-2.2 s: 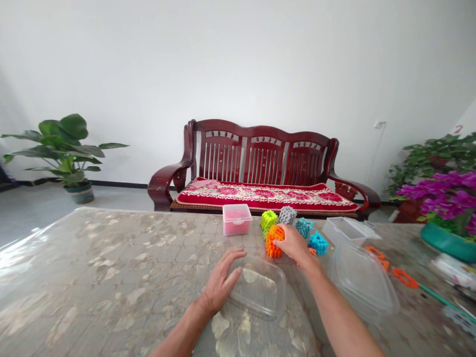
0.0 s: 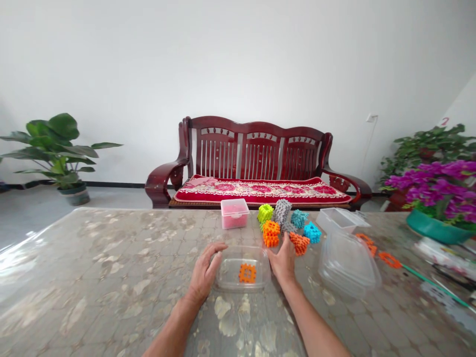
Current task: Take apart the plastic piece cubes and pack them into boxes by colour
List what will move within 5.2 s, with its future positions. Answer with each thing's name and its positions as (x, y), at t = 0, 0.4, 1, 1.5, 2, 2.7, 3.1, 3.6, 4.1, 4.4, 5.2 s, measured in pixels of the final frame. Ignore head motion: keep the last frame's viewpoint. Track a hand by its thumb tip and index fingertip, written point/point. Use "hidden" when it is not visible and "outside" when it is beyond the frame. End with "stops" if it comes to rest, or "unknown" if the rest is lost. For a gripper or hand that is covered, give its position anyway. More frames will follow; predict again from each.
stack of orange plastic pieces: (271, 234) (272, 233) (279, 250) (281, 259) (281, 260) (281, 259) (281, 261) (280, 269) (281, 264) (281, 261) (277, 264)
orange square frame piece: hidden hidden hidden hidden (282, 249) (237, 269) (240, 268) (240, 268) (240, 268) (240, 268) hidden
orange square plastic piece: hidden hidden hidden hidden hidden hidden (281, 251) (274, 251) (257, 270) stops
solid orange square piece: hidden hidden hidden hidden hidden hidden hidden hidden hidden (283, 252) (244, 266)
left hand: (220, 253)/(227, 251) (218, 258)/(222, 252) (221, 260)/(225, 249) (234, 281)/(231, 245) (239, 289)/(234, 244) (240, 288)/(230, 241) (236, 286)/(233, 242) (240, 288)/(239, 251) (237, 288)/(240, 252) (237, 288)/(239, 251) (240, 286)/(236, 245)
right hand: (269, 245)/(285, 232) (265, 241)/(284, 225) (272, 254)/(292, 240) (287, 271)/(298, 245) (284, 258)/(280, 232) (244, 268)/(236, 246) (279, 257)/(275, 236) (272, 259)/(265, 239) (269, 265)/(256, 249) (284, 261)/(279, 241) (248, 275)/(237, 251)

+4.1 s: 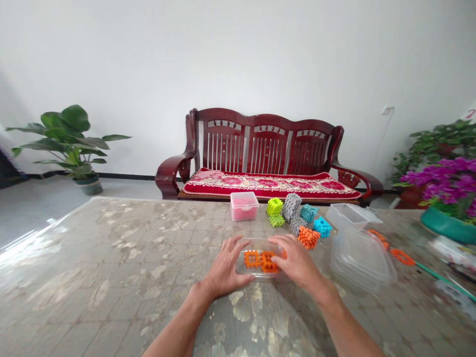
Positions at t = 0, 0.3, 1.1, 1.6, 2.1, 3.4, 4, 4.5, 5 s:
solid orange square piece: hidden (293, 244) (256, 256) (248, 261) (248, 261) (248, 261) hidden hidden hidden
orange square plastic piece: hidden hidden hidden (292, 244) (292, 244) (266, 260) hidden hidden hidden
orange square plastic piece: hidden hidden hidden hidden hidden (290, 245) (248, 257) (249, 258) hidden
right hand: (280, 256)/(267, 240) (295, 253)/(289, 234) (259, 265)/(249, 241) (291, 248)/(287, 229) (296, 251)/(289, 233) (295, 252)/(287, 235) (254, 256)/(245, 241) (297, 258)/(286, 237) (285, 253)/(276, 231)

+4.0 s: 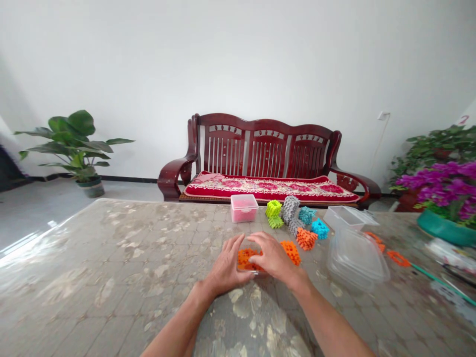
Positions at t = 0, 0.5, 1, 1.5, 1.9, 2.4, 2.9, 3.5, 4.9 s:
orange square plastic piece: hidden (289, 248) (281, 244) (266, 258) hidden hidden hidden hidden hidden
orange square plastic piece: hidden hidden hidden hidden (290, 251) (262, 254) (266, 259) hidden hidden
right hand: (254, 256)/(245, 241) (296, 259)/(285, 239) (284, 254)/(275, 232) (286, 253)/(275, 239) (296, 259)/(284, 241) (264, 262)/(257, 246) (275, 243)/(268, 236) (299, 262)/(287, 246) (298, 264)/(286, 246)

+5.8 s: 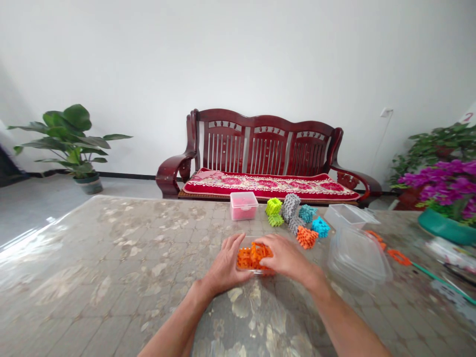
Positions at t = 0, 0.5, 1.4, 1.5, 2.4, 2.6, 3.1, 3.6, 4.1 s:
orange square frame piece: hidden hidden hidden hidden hidden (290, 254) (287, 240) (260, 255) hidden
right hand: (265, 260)/(254, 245) (278, 244)/(270, 234) (299, 265)/(284, 245) (300, 263)/(285, 245) (293, 246)/(284, 235) (295, 263)/(285, 246) (288, 250)/(284, 232) (263, 253)/(256, 236) (299, 264)/(288, 245)

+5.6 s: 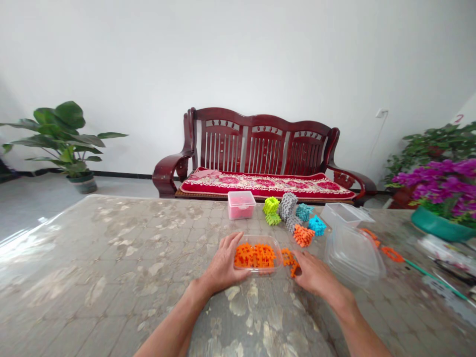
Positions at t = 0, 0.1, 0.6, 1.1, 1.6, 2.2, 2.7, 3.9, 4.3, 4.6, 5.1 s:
stack of orange plastic pieces: (287, 258) (287, 258) (287, 258) (287, 258) (287, 255) (246, 255) (243, 252) stops
coral orange plastic piece cube: (303, 236) (303, 236) (303, 236) (303, 236) (303, 236) (303, 236) (300, 231) (285, 249) stops

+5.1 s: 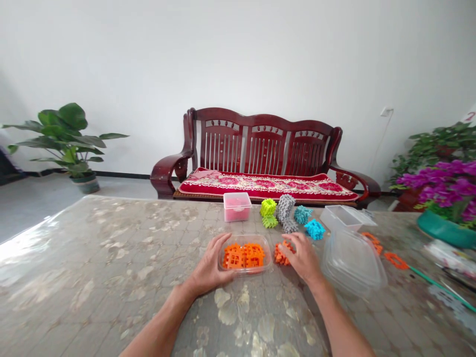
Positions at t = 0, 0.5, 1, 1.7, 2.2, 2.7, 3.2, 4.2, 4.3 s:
coral orange plastic piece: hidden hidden hidden (295, 266) (295, 266) (296, 252) (296, 240) (246, 249) hidden
right hand: (283, 246)/(282, 237) (290, 247)/(285, 234) (293, 250)/(287, 242) (255, 259)/(242, 258) (283, 239)/(273, 233) (300, 263)/(294, 252) (299, 246)/(296, 242) (256, 243)/(246, 244) (254, 246)/(245, 247)

